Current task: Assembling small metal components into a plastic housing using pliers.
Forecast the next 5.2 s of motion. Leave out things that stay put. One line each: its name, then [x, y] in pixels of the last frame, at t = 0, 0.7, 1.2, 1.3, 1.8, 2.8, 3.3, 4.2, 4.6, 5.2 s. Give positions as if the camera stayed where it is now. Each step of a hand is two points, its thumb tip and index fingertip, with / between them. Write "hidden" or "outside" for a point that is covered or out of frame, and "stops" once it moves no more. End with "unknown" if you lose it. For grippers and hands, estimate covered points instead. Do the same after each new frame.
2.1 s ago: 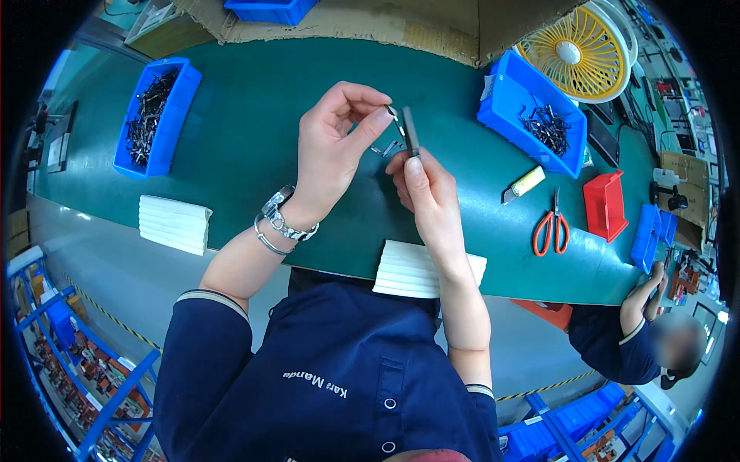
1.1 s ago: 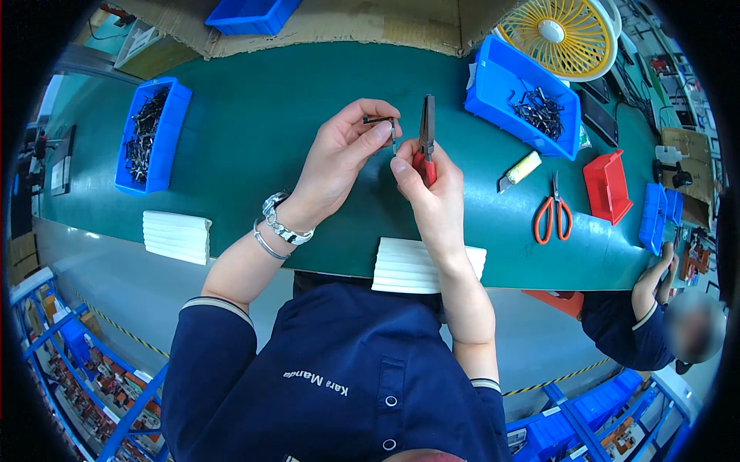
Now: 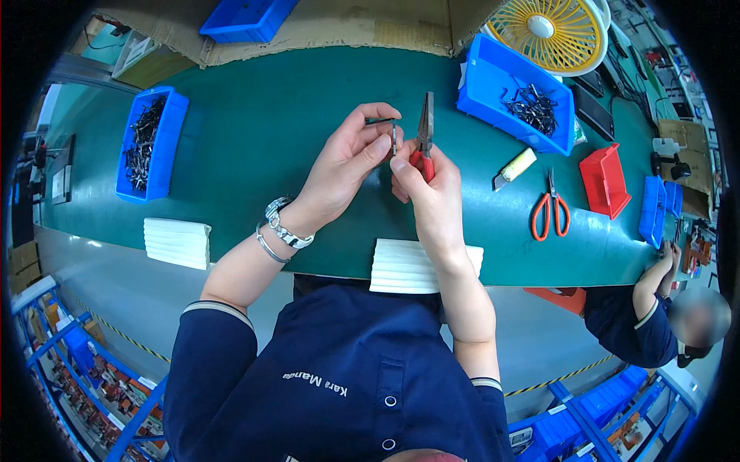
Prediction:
red-handled flat-nose pliers: [423, 146] [421, 146] [524, 141] [513, 136] [462, 127] [435, 141] [412, 135] [378, 148] stops
small black L-shaped flex strip: [357, 151] [357, 151] [357, 151] [356, 148] [376, 133] [382, 147] [364, 113] [356, 108] stops
left hand: [391, 139]/[397, 117] [386, 136]/[393, 116] [354, 138]/[358, 124] [355, 151]/[357, 136] [371, 135]/[372, 128] [377, 147]/[380, 142] [362, 119]/[367, 110] [355, 106]/[357, 98] [357, 107]/[359, 99] [357, 110]/[350, 117]
right hand: [394, 157]/[399, 165] [391, 159]/[398, 166] [530, 141]/[510, 134] [521, 140]/[497, 131] [470, 129]/[434, 129] [415, 145]/[419, 145] [405, 144]/[400, 146] [388, 152]/[372, 178] [389, 153]/[373, 183] [382, 157]/[385, 169]

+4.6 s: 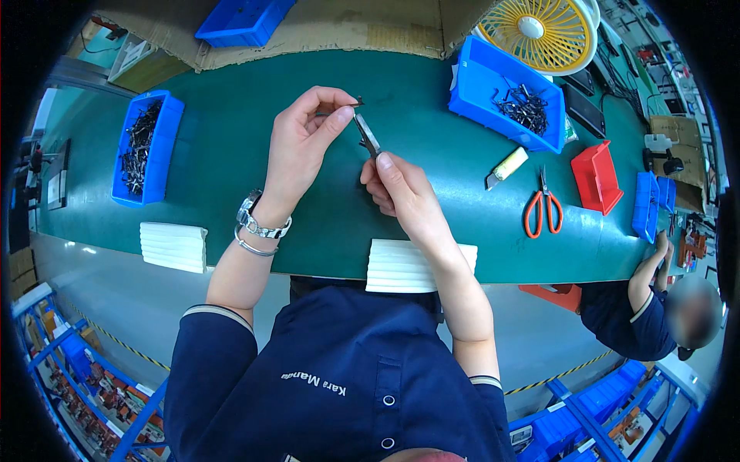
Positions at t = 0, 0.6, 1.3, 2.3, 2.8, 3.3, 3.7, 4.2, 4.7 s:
red-handled flat-nose pliers: [373, 150] [377, 150] [373, 151] [368, 158] [371, 156] [404, 153] [394, 147] [382, 150] [382, 150]
small black L-shaped flex strip: [354, 109] [354, 107] [361, 112] [352, 115] [360, 115] [380, 131] [369, 118] [361, 112] [360, 114]
left hand: [350, 110]/[353, 102] [351, 112]/[344, 120] [356, 115]/[354, 108] [351, 120]/[356, 125] [356, 116]/[359, 110] [374, 132]/[382, 127] [367, 123]/[374, 110] [360, 121]/[361, 105] [361, 120]/[360, 108]
right hand: [382, 155]/[367, 184] [375, 158]/[378, 170] [380, 155]/[361, 182] [378, 157]/[363, 193] [380, 157]/[361, 191] [382, 159]/[381, 171] [386, 156]/[375, 171] [382, 158]/[372, 177] [384, 157]/[375, 181]

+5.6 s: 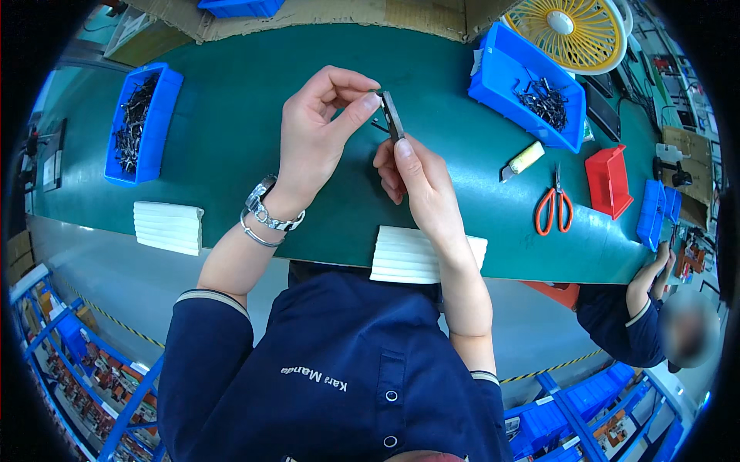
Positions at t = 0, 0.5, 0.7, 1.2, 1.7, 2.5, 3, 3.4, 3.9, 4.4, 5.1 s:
small black L-shaped flex strip: [379, 96] [381, 99] [378, 96] [375, 100] [339, 85] [366, 114] [368, 113] [369, 109] [369, 111] [372, 110] [379, 111]
left hand: [376, 99]/[371, 87] [375, 101]/[371, 89] [371, 98]/[368, 84] [371, 101]/[367, 88] [333, 86]/[330, 75] [361, 105]/[362, 93] [365, 106]/[367, 92] stops
right hand: [400, 139]/[382, 166] [396, 141]/[389, 162] [399, 139]/[382, 168] [400, 139]/[383, 172] [390, 141]/[380, 161] [382, 139]/[380, 142] [385, 139]/[383, 144] [385, 138]/[383, 143] [386, 141]/[385, 143] [388, 140]/[385, 143] [393, 138]/[391, 142]

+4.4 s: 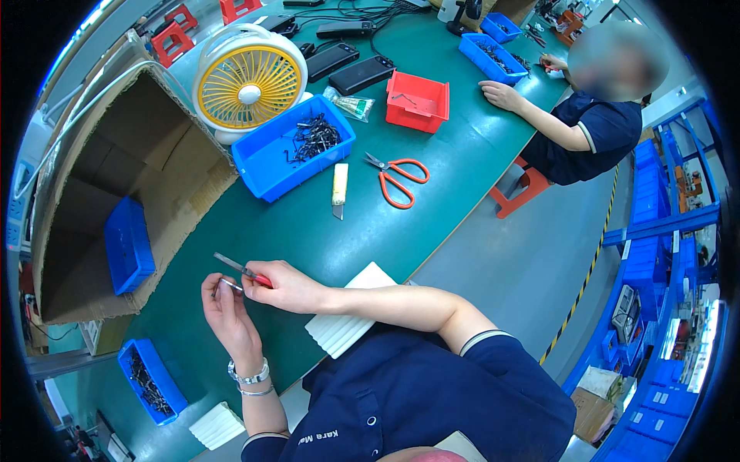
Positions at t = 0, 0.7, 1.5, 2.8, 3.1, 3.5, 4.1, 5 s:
red-handled flat-nose pliers: [249, 273] [250, 269] [258, 249] [293, 280] [291, 279] [296, 277] [293, 267] [303, 258]
small black L-shaped flex strip: [228, 282] [229, 280] [235, 267] [244, 274] [246, 274] [250, 271] [254, 262] [266, 253]
right hand: [247, 288]/[253, 287] [248, 284]/[253, 284] [251, 271]/[257, 272] [270, 296]/[274, 290] [274, 294]/[276, 292] [276, 290]/[280, 289] [276, 285]/[280, 282] [287, 279]/[290, 277]

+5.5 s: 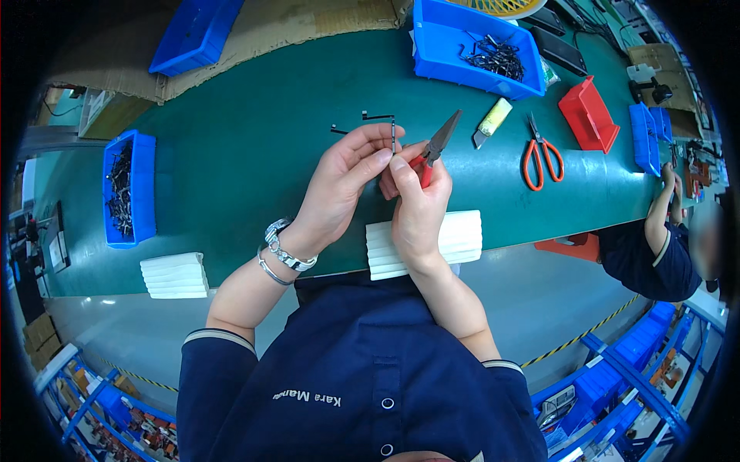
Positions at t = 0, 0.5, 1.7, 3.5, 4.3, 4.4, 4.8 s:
red-handled flat-nose pliers: [429, 155] [415, 139] [379, 75] [334, 83] [334, 132] stops
small black L-shaped flex strip: [392, 119] [379, 108] hidden hidden hidden hidden hidden
small black L-shaped flex strip: [340, 131] hidden hidden [282, 98] [286, 101] [296, 99] [293, 92]
left hand: [387, 151]/[398, 133] [369, 136]/[376, 107] [344, 138]/[341, 122] [267, 96]/[272, 90] [284, 104]/[284, 98] [290, 102]/[289, 97] [294, 99]/[293, 94]
right hand: [396, 157]/[398, 165] [393, 139]/[392, 146] [395, 81]/[360, 82] [350, 87]/[331, 105] [343, 128]/[334, 163] stops

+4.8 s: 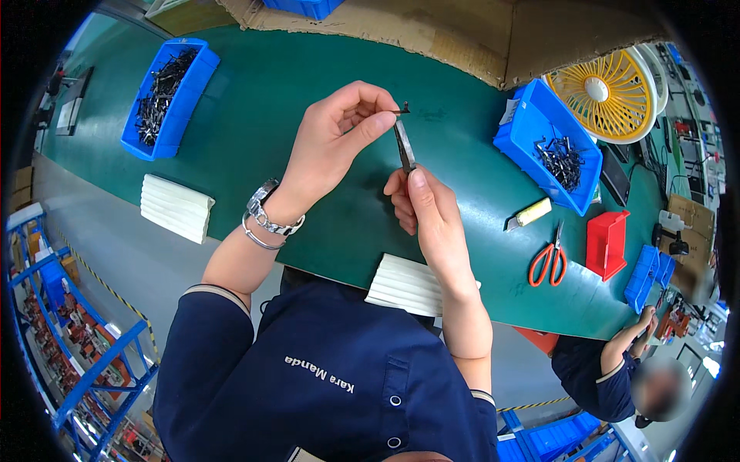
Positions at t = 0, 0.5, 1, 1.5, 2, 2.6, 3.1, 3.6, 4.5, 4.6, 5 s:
red-handled flat-nose pliers: [408, 162] [413, 162] [409, 159] [406, 167] [401, 168] [426, 164] [432, 166] [416, 160] [414, 160] stops
small black L-shaped flex strip: [397, 113] [399, 111] [405, 115] [401, 120] [396, 118] [403, 151] [410, 142] [396, 119] stops
left hand: [390, 117]/[390, 109] [393, 120]/[383, 121] [397, 121]/[394, 112] [402, 129]/[406, 129] [395, 125]/[394, 128] [397, 139]/[399, 136] [408, 145]/[415, 135] [394, 123]/[396, 108] [397, 126]/[397, 112] [397, 128]/[397, 114] [392, 129]/[390, 114]
right hand: [416, 168]/[391, 193] [409, 169]/[405, 183] [414, 168]/[395, 190] [417, 173]/[391, 205] [417, 170]/[390, 207] [408, 168]/[398, 187] [417, 168]/[405, 186] [418, 169]/[400, 184] [416, 169]/[404, 187] [415, 170]/[405, 189] [412, 171]/[396, 192]

